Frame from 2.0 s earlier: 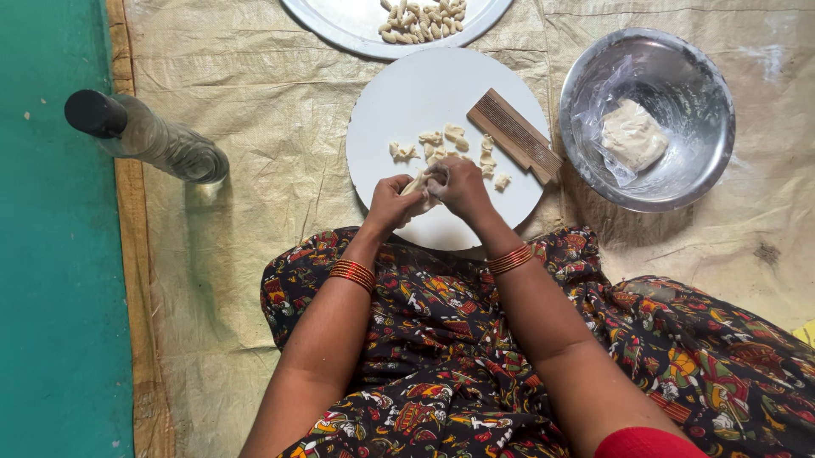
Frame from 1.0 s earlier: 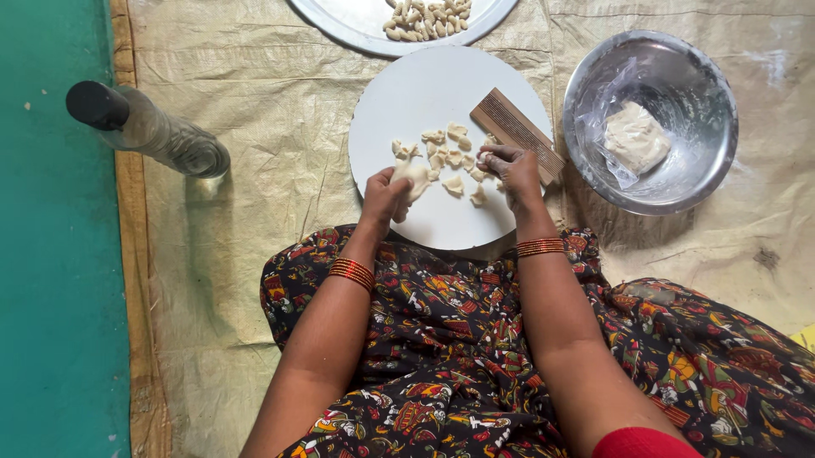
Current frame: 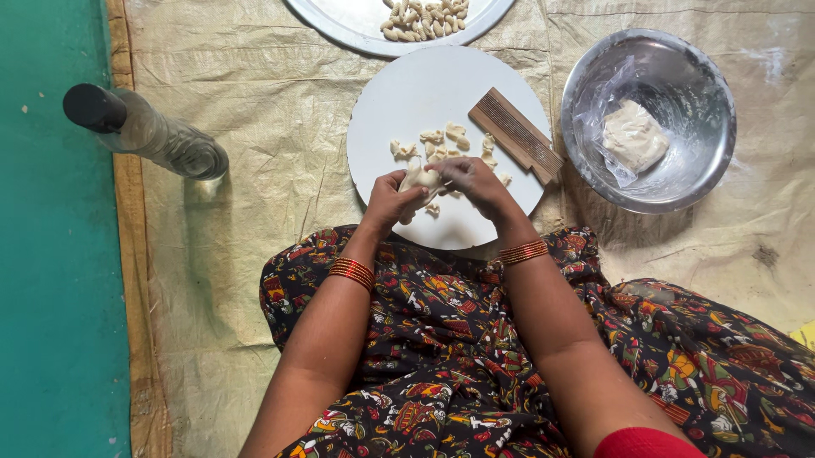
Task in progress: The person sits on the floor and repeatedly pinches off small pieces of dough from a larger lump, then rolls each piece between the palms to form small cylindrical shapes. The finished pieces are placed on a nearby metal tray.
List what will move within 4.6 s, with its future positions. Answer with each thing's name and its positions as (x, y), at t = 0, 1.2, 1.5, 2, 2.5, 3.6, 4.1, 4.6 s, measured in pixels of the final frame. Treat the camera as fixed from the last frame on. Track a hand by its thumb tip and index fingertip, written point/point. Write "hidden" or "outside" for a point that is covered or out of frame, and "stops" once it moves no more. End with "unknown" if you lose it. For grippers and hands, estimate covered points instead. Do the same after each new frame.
hand-sized dough lump: (419, 179) (399, 177) (394, 177) (401, 180) (408, 182) (423, 188) (394, 175) (396, 168)
left hand: (427, 189)/(426, 180) (406, 174)/(405, 167) (397, 168)/(394, 161) (409, 176)/(409, 167) (413, 185)/(418, 172) (434, 200)/(433, 188) (400, 175)/(393, 161) (400, 169)/(396, 155)
right hand: (439, 169)/(429, 170) (476, 157)/(473, 150) (464, 166)/(457, 160) (436, 190)/(429, 183) (431, 187)/(425, 182) (476, 154)/(471, 150) (473, 157)/(470, 147) (450, 166)/(449, 158)

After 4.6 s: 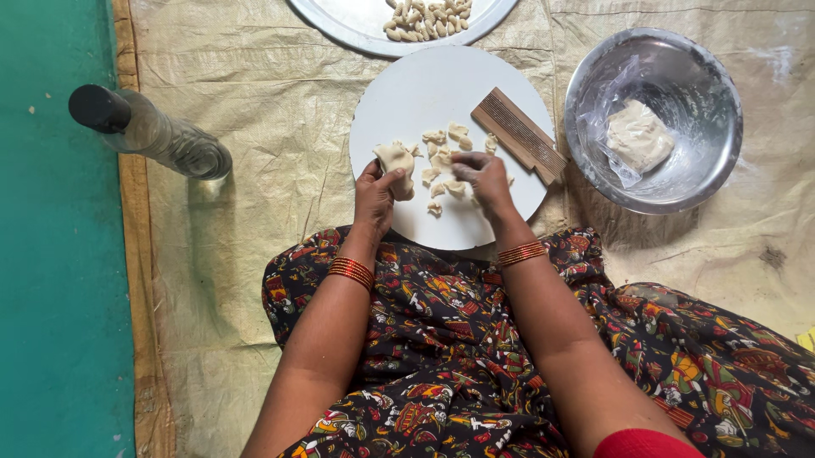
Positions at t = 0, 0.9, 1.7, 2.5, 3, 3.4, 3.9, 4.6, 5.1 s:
hand-sized dough lump: (397, 168) (417, 182) (404, 175) (400, 177) (432, 191) (430, 196) (436, 200) (361, 145) (353, 144)
small dough piece: hidden hidden hidden hidden hidden (440, 178) (443, 174) (524, 151) (532, 150)
left hand: (402, 169)/(397, 155) (428, 184)/(425, 172) (414, 183)/(416, 169) (400, 167)/(403, 167) (431, 187)/(438, 189) (439, 195)/(441, 198) (435, 198)/(438, 199) (379, 152)/(336, 132) (344, 151)/(338, 167)
right hand: (451, 167)/(451, 158) (431, 178)/(430, 170) (479, 151)/(481, 144) (467, 188)/(465, 179) (444, 169)/(437, 170) (434, 192)/(433, 181) (442, 177)/(434, 174) (524, 150)/(528, 145) (540, 148)/(541, 143)

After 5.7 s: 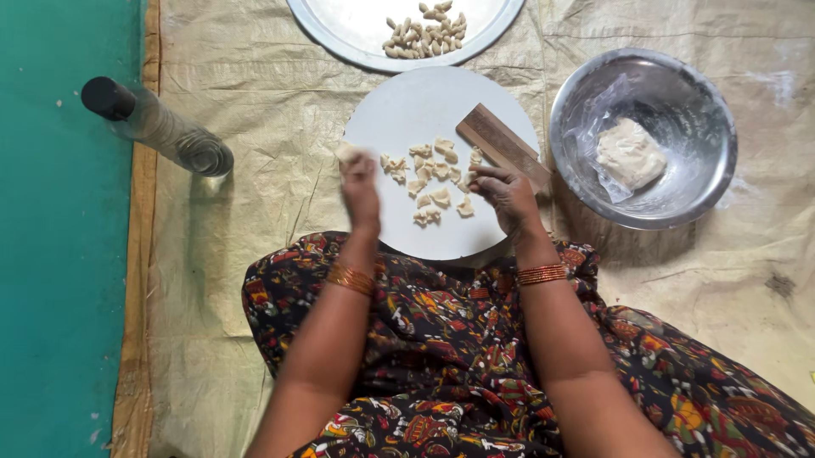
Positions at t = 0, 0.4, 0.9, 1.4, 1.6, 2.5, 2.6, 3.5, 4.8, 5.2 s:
small dough piece: (470, 178) (444, 184) (438, 180) (441, 179) (439, 185) (404, 192) (408, 188) (413, 195) (414, 195) (440, 182)
left hand: (370, 163)/(366, 156) (441, 191)/(444, 180) (437, 183)/(442, 187) (437, 183)/(442, 184) (434, 181)/(441, 188) (361, 155)/(383, 137) (361, 158)/(385, 136) (380, 163)/(412, 147) (382, 161)/(434, 156) (383, 155)/(444, 156)
right hand: (480, 178)/(474, 169) (451, 182)/(448, 177) (442, 186)/(440, 174) (448, 188)/(442, 172) (442, 192)/(441, 178) (401, 227)/(407, 190) (402, 226)/(415, 178) (415, 238)/(419, 180) (417, 234)/(418, 181) (455, 188)/(453, 173)

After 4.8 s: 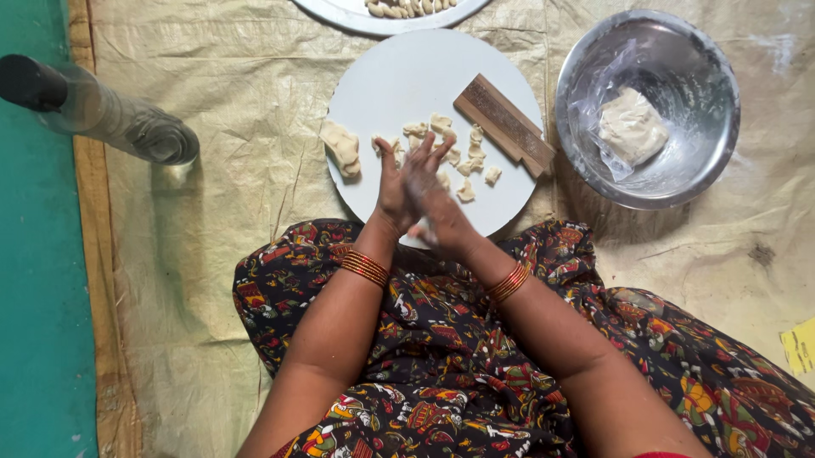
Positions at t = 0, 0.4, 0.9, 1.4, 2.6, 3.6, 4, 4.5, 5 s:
small dough piece: (409, 184) (436, 168) (446, 169) (447, 173) (467, 170) (454, 109) (438, 74) stops
small dough piece: (448, 135) (448, 135) (448, 135) (448, 135) (448, 135) (448, 135) (450, 134) (441, 154) (440, 162)
left hand: (370, 145)/(427, 135) (370, 136)/(437, 135) (442, 168)/(449, 162) (444, 169)/(443, 166) (433, 164)/(435, 155) (428, 159)/(425, 148) (430, 158)/(430, 149) (434, 160)/(437, 153) (439, 167)/(438, 158)
right hand: (413, 230)/(411, 167) (452, 173)/(449, 156) (447, 177)/(449, 161) (448, 178)/(448, 166) (477, 173)/(468, 165) (457, 116)/(455, 109) (447, 140)/(448, 134) (446, 161)/(445, 149) (447, 168)/(446, 159)

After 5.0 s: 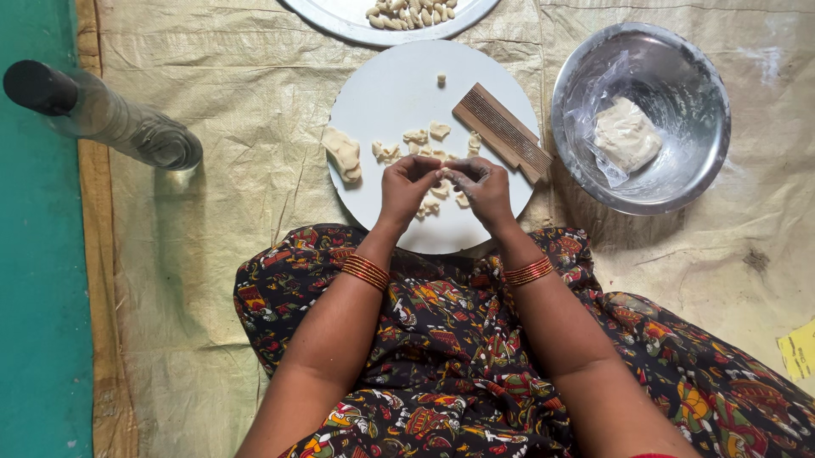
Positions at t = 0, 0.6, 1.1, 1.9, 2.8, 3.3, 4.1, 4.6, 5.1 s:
small dough piece: (443, 167) (440, 169) (445, 171) (466, 173) (421, 182) (401, 184) (411, 183) (405, 186) (422, 173)
left hand: (440, 171)/(440, 162) (440, 170)/(441, 164) (442, 172)/(444, 170) (444, 173)/(448, 169) (399, 148)/(415, 134) (344, 144)/(385, 118) (356, 148)/(402, 122) (347, 147)/(394, 119) (352, 148)/(384, 130)
right hand: (448, 173)/(448, 164) (444, 179)/(443, 163) (447, 183)/(446, 168) (468, 170)/(468, 167) (419, 197)/(419, 183) (403, 230)/(404, 170) (413, 224)/(415, 167) (411, 220)/(406, 172) (423, 180)/(424, 171)

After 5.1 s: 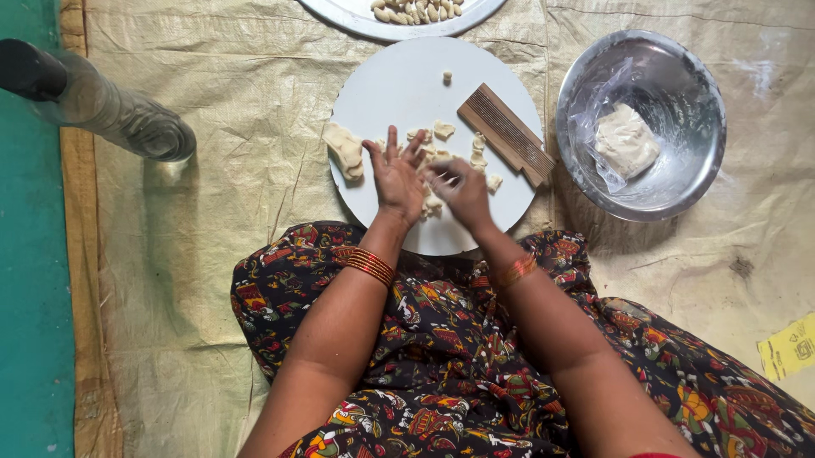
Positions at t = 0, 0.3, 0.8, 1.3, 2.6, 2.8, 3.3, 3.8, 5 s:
small dough piece: (430, 172) (458, 120) (435, 74) stops
small dough piece: (444, 130) (444, 130) (445, 130) (448, 156) (460, 165) (456, 166) (451, 165) (456, 163) (458, 159)
left hand: (360, 144)/(391, 127) (358, 143)/(396, 132) (384, 137)/(411, 138) (445, 163)/(449, 158) (451, 174)/(453, 163) (454, 172)/(454, 163) (448, 166)/(449, 164) (451, 164)/(453, 160) (451, 167)/(454, 154)
right hand: (429, 179)/(430, 169) (460, 124)/(460, 114) (450, 142)/(442, 123) (453, 159)/(451, 154) (460, 170)/(457, 164) (458, 170)/(454, 161) (451, 174)/(457, 162) (459, 167)/(456, 158) (463, 172)/(456, 160)

